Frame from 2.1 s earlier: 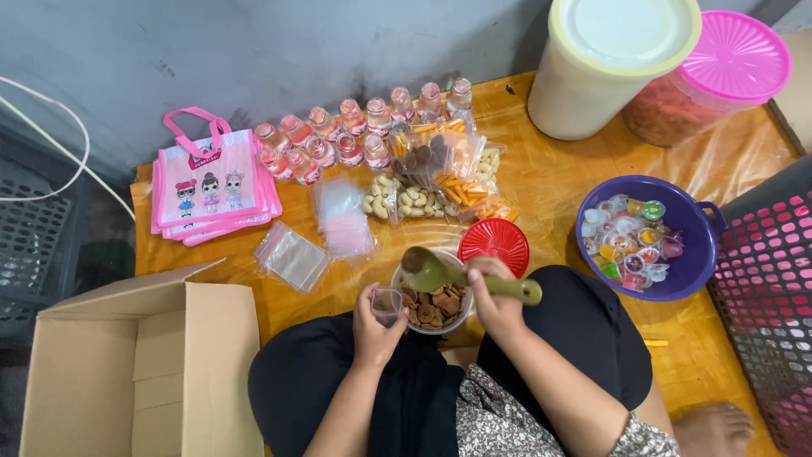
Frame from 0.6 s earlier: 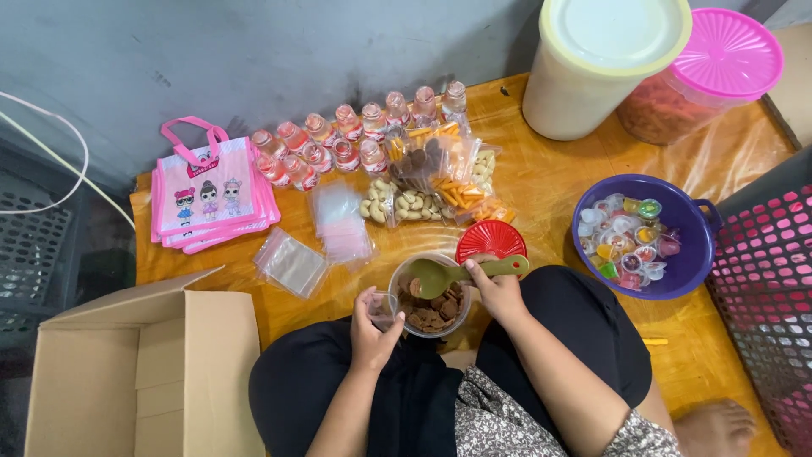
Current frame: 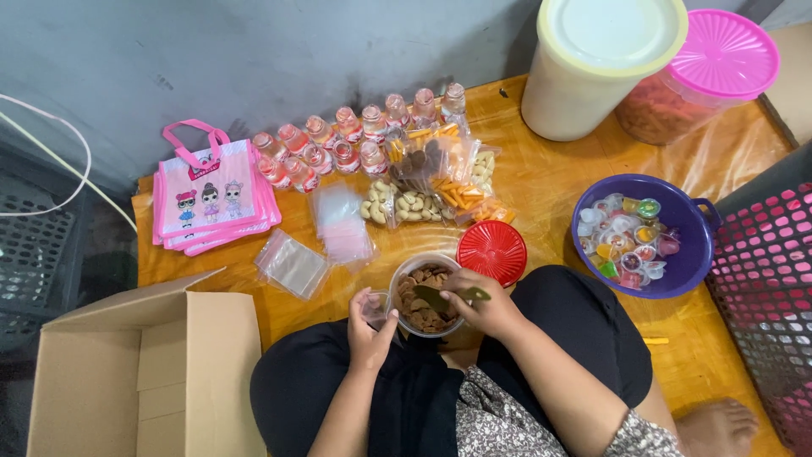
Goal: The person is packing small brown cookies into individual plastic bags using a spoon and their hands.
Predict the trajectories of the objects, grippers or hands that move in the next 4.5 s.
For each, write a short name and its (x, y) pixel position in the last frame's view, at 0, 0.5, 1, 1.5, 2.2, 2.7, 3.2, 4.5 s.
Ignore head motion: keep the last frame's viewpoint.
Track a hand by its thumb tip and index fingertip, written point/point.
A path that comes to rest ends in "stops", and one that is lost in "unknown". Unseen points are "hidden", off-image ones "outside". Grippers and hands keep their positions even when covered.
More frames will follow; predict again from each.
olive green plastic scoop: (448, 298) (420, 303) (441, 296) (443, 282) (420, 312) (454, 284) (456, 280) (456, 274)
small clear zip bag: (376, 310) (372, 310) (422, 345) (383, 326) (379, 314) (377, 311) (376, 310) (382, 313)
left hand: (397, 313)/(371, 291) (396, 312)/(373, 290) (426, 355)/(413, 328) (399, 334)/(383, 305) (397, 321)/(368, 292) (396, 319)/(371, 293) (398, 316)/(371, 293) (403, 322)/(374, 295)
right hand: (444, 295)/(440, 293) (415, 305)/(420, 304) (441, 289)/(444, 289) (450, 266)/(447, 271) (422, 328)/(422, 317) (448, 288)/(448, 279) (454, 278)/(455, 277) (462, 264)/(459, 264)

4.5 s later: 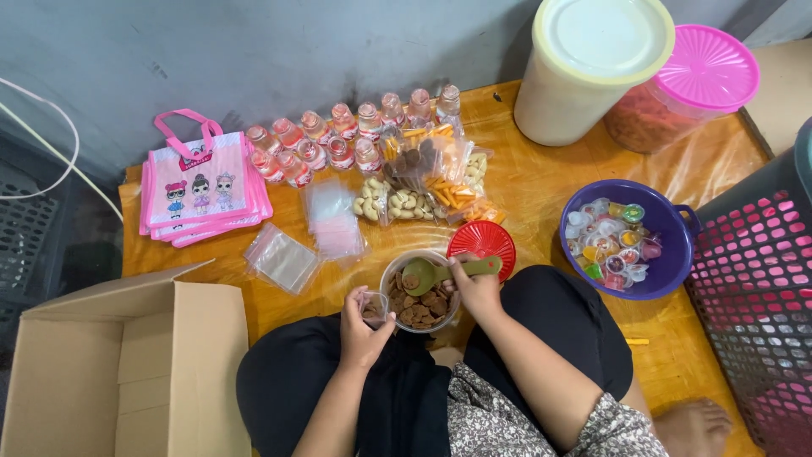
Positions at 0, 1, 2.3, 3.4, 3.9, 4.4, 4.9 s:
small clear zip bag: (373, 308) (356, 308) (395, 316) (405, 323) (403, 323) (400, 300) (450, 146)
left hand: (393, 318)/(365, 290) (355, 315)/(333, 285) (411, 344)/(405, 309) (397, 315)/(399, 309) (394, 310)/(396, 312) (365, 277)/(377, 265) (350, 227)/(344, 203)
right hand: (453, 262)/(450, 262) (462, 258)/(460, 274) (416, 304)/(416, 304) (410, 312)/(409, 309) (406, 309)/(409, 304) (403, 288)/(404, 288) (447, 161)/(446, 161)

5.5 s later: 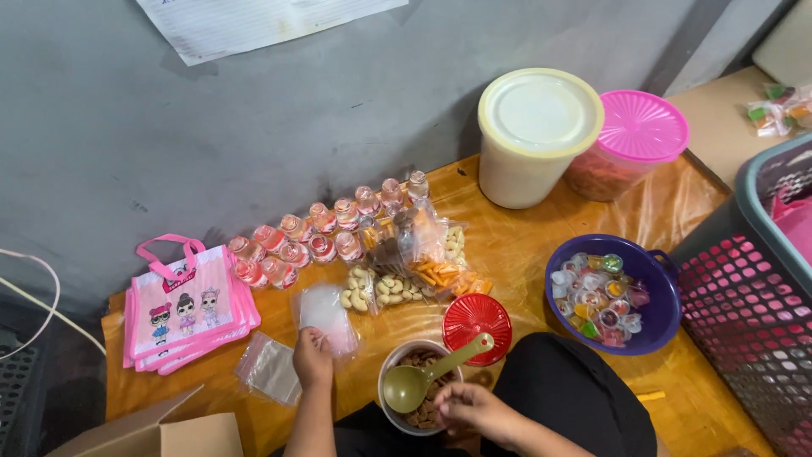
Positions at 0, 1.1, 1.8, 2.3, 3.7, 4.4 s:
olive green plastic scoop: (434, 372) (434, 372) (434, 372) (434, 372) (441, 387) (465, 388)
small clear zip bag: (320, 315) (427, 434) outside outside (362, 439) (360, 440)
left hand: (325, 343)/(319, 335) outside/(435, 454) outside/(443, 446) outside/(419, 434) (343, 428)/(340, 399) (347, 424)/(343, 400)
right hand: (443, 409)/(439, 407) (446, 448)/(442, 444) (461, 444)/(457, 439) (457, 456)/(448, 447) (476, 377)/(485, 343) (462, 408)/(457, 395)

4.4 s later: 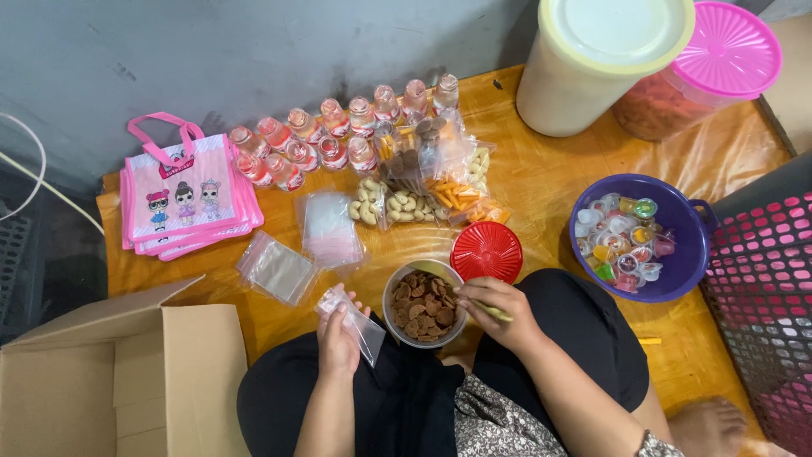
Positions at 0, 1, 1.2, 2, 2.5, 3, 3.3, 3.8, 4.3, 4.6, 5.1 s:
olive green plastic scoop: (463, 291) (459, 308) (471, 298) (438, 316) (480, 295) (453, 320) (483, 290) (467, 298) (481, 283) (438, 319) (458, 312)
small clear zip bag: (353, 324) (365, 324) (366, 325) (374, 330) (373, 330) (373, 329) (374, 329) (372, 323) (384, 318) stops
left hand: (342, 307)/(339, 286) (363, 306)/(356, 292) (365, 305)/(358, 290) (377, 311)/(371, 294) (372, 309)/(370, 293) (371, 308)/(370, 293) (371, 307)/(370, 292) (386, 311)/(368, 290) (404, 329)/(381, 294) (407, 329)/(384, 297) (402, 322)/(379, 293)
right hand: (460, 306)/(457, 294) (450, 309)/(446, 293) (461, 298)/(456, 288) (432, 314)/(426, 304) (470, 293)/(463, 285) (445, 313)/(442, 308) (473, 286)/(467, 280) (460, 301)/(458, 292) (474, 281)/(474, 274) (425, 321)/(423, 313) (453, 315)/(446, 307)

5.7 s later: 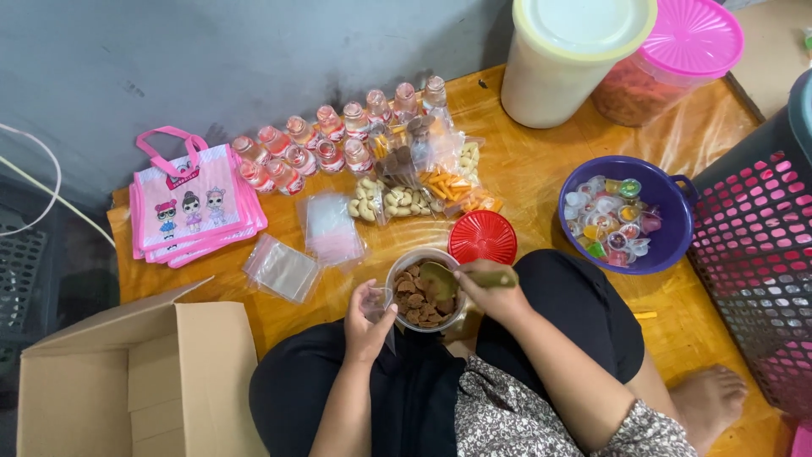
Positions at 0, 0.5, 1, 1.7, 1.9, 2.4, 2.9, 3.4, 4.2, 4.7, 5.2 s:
olive green plastic scoop: (464, 279) (462, 282) (462, 275) (430, 298) (456, 273) (463, 274) (463, 268) (465, 263) (464, 265) (433, 310) (464, 273)
right hand: (456, 276)/(454, 272) (454, 282)/(452, 274) (458, 272)/(457, 269) (421, 303)/(417, 296) (452, 276)/(444, 267) (460, 276)/(455, 267) (467, 264)/(463, 261) (473, 253)/(468, 253) (462, 265)/(454, 260) (433, 320)/(416, 316) (469, 277)/(467, 272)

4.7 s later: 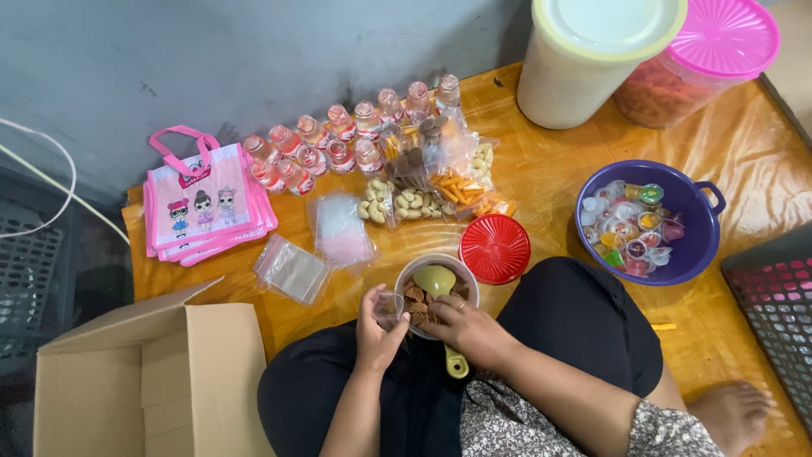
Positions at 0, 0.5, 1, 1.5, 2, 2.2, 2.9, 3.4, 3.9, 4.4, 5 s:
olive green plastic scoop: (444, 317) (477, 280) (469, 282) (471, 282) (476, 280) (473, 285) (478, 281) (479, 279) (484, 272) (468, 284) (474, 279)
right hand: (444, 328)/(426, 324) (482, 284)/(480, 278) (472, 284)/(469, 278) (471, 278)/(473, 277) (479, 273)/(482, 273) (468, 283)/(472, 282) (483, 258)/(477, 270) (490, 254)/(481, 266) (491, 262)/(484, 271) (462, 284)/(460, 279) (474, 274)/(469, 277)

